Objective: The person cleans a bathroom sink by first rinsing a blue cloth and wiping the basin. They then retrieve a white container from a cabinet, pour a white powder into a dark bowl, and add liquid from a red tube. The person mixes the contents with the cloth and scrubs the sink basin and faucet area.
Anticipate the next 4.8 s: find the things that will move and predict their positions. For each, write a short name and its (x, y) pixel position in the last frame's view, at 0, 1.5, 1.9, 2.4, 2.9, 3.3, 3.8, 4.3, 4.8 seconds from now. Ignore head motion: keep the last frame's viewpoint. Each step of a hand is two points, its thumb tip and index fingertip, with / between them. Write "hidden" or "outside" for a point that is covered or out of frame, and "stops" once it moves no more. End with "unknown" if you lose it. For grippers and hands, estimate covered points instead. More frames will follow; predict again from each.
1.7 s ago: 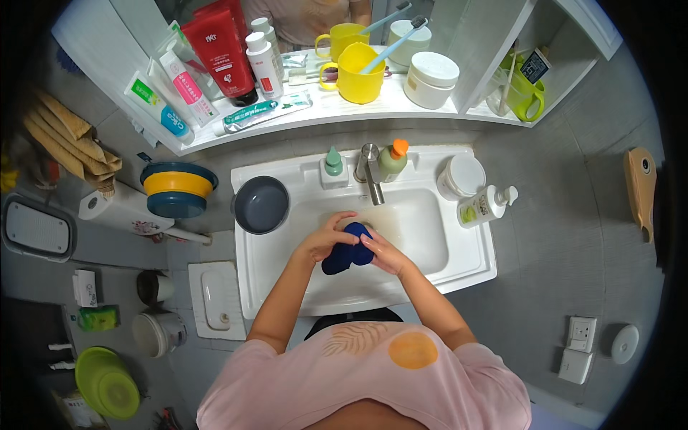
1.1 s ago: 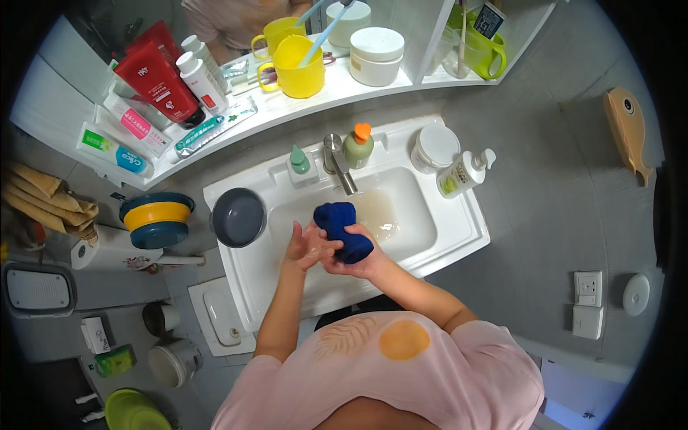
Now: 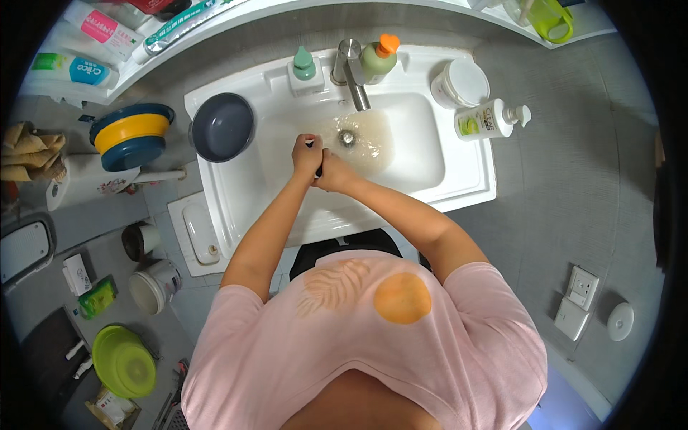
blue cloth: (318, 169) (338, 168) (351, 169) (391, 165) (365, 160) (397, 153) (405, 92) (367, 93) (354, 202)
left hand: (316, 139)/(314, 138) (327, 149)/(326, 148) (342, 164)/(330, 150) (376, 188)/(372, 152) (344, 113)/(358, 114) (365, 129)/(366, 113) (304, 29)/(314, 28) (264, 31)/(277, 28) (314, 244)/(318, 241)
right hand: (311, 177)/(324, 161) (333, 180)/(347, 169) (365, 172)/(366, 162) (401, 143)/(390, 142) (428, 143)/(415, 140) (449, 121)/(435, 122) (513, 63)/(499, 61) (485, 52)/(472, 47) (416, 236)/(412, 232)

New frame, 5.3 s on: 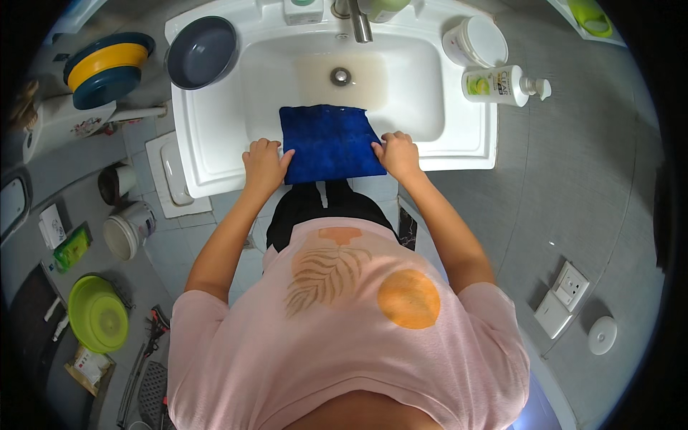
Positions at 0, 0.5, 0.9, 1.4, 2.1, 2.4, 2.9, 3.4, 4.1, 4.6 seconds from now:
blue cloth: (329, 144) (328, 152) (327, 159) (332, 142) (356, 146) (346, 132) (354, 137) (321, 183) (347, 133) (310, 108)
left hand: (286, 151)/(280, 145) (282, 168)/(277, 163) (309, 139)/(304, 127) (333, 110)/(323, 95) (324, 129)/(342, 93) (339, 90)/(340, 80) (335, 112)/(339, 95) (284, 76)/(397, 41) (338, 60)/(353, 55) (310, 81)/(304, 76)
right hand: (378, 141)/(384, 140) (376, 144)/(380, 142) (331, 131)/(335, 122) (341, 97)/(343, 87) (346, 129)/(344, 119) (331, 126)/(330, 108) (346, 126)/(329, 113) (375, 128)/(362, 157) (306, 119)/(325, 123) (287, 124)/(292, 123)

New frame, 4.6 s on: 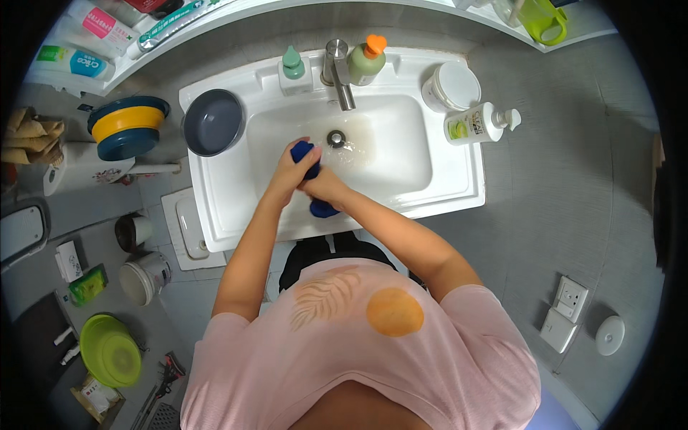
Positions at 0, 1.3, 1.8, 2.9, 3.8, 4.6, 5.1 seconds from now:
blue cloth: (312, 172) (247, 203) stops
metal drain stopper: (337, 139) (379, 177) (371, 179) (373, 179) (372, 181) (337, 137) (342, 140)
left hand: (310, 148)/(305, 143) (254, 213)/(245, 205) stops
right hand: (292, 187)/(297, 186) (388, 191)/(394, 185) (380, 195)/(385, 187) (381, 193)/(387, 185) (381, 191)/(386, 184) (347, 137)/(345, 129) (347, 140)/(355, 146)

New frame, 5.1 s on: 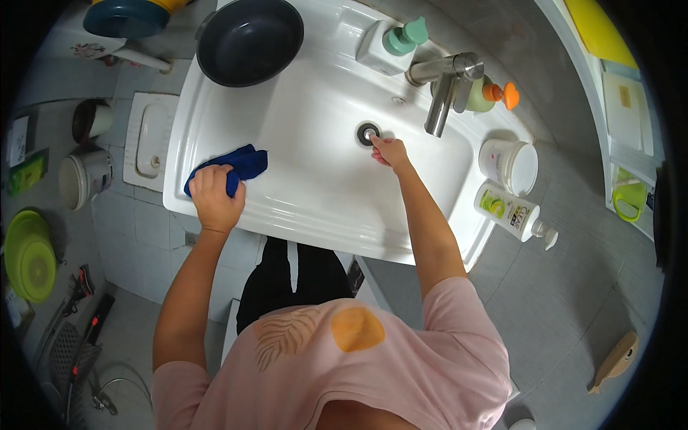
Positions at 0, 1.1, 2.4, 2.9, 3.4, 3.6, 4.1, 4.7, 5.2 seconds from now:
white cabinet door: hidden hidden (288, 181) (248, 221) (227, 221) (222, 218) (196, 234) stops
white powder container: hidden hidden hidden hidden hidden (253, 169) (258, 319) (337, 374) (375, 307)
white round lid: hidden hidden hidden hidden hidden hidden (264, 313) (338, 359) (371, 302)
left hand: (236, 180)/(230, 167) (237, 175)/(231, 162) (321, 218)/(322, 214) (245, 262)/(247, 258) (203, 261)/(211, 256) (193, 261)/(197, 252) (273, 320)/(245, 300) (340, 398)/(374, 336) (379, 315)/(380, 278)
right hand: (371, 137)/(375, 146) (359, 181)/(361, 178) (364, 208)/(361, 201) (277, 203)/(273, 196) (252, 133)/(258, 117) (251, 175)/(260, 154) (266, 335)/(248, 310) (342, 377)/(323, 338) (354, 319)/(377, 272)

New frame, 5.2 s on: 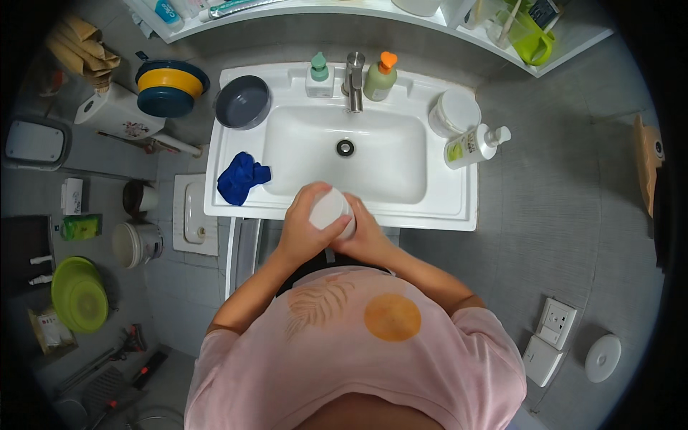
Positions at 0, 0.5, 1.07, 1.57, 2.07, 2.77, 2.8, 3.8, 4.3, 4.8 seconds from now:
white powder container: (339, 220) (326, 189) (321, 188) (340, 163) (361, 152) (375, 151) (376, 148) (386, 156) (381, 161) (386, 180)
white round lid: (328, 209) (319, 176) (310, 178) (249, 149) (260, 153) (331, 185) (333, 181) (342, 183) (338, 192) (340, 185)
dark gray bowl: (243, 102) (243, 102) (243, 102) (243, 102) (278, 116) (345, 151) (346, 147) (356, 152) (346, 161) (351, 151)
left hand: (339, 221)/(327, 187) (329, 199)/(317, 153) (318, 183)/(301, 152) (242, 128)/(249, 135) (260, 137)/(261, 134) (331, 166)/(324, 155) (331, 166)/(324, 155) (342, 169)/(333, 159) (335, 177)/(331, 174) (338, 166)/(335, 175)
right hand: (328, 239)/(335, 196) (318, 208)/(326, 172) (317, 204)/(323, 174) (326, 180)/(346, 141) (354, 166)/(372, 136) (386, 163)/(383, 136) (387, 164)/(383, 137) (396, 168)/(396, 140) (369, 176)/(385, 151) (370, 193)/(394, 170)

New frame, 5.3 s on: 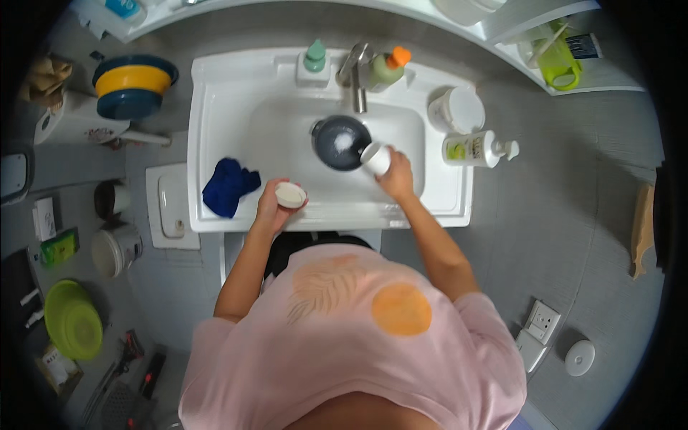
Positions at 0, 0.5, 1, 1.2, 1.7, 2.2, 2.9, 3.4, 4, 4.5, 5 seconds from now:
white cabinet door: (222, 258) (222, 258) (222, 258) (222, 258) (222, 258) (222, 258) (222, 258) (222, 258) (222, 258) (215, 284) (212, 282)
white powder container: (377, 159) (376, 157) (376, 156) (385, 169) (352, 172) (346, 227) (331, 261) (295, 296) (265, 188) hidden hidden
white round lid: (289, 195) (271, 202) (288, 191) (291, 188) (343, 155) (337, 191) (325, 237) (292, 293) hidden hidden hidden
left hand: (280, 179)/(289, 180) (252, 186)/(272, 188) (271, 175)/(291, 180) (277, 168)/(295, 170) (337, 155)/(342, 130) (350, 200)/(361, 174) (341, 272)/(302, 212) (302, 303)/(278, 280) (252, 312)/(244, 311) (235, 322)/(228, 318) (237, 305)/(226, 299)
right hand: (380, 173)/(388, 146) (381, 169)/(383, 142) (374, 173)/(386, 141) (364, 182)/(391, 141) (341, 195)/(358, 151) (352, 237)/(330, 197) (338, 276)/(324, 221) (299, 307)/(287, 276) (268, 198)/(276, 184) (254, 168)/(254, 155) (307, 245)/(306, 235)

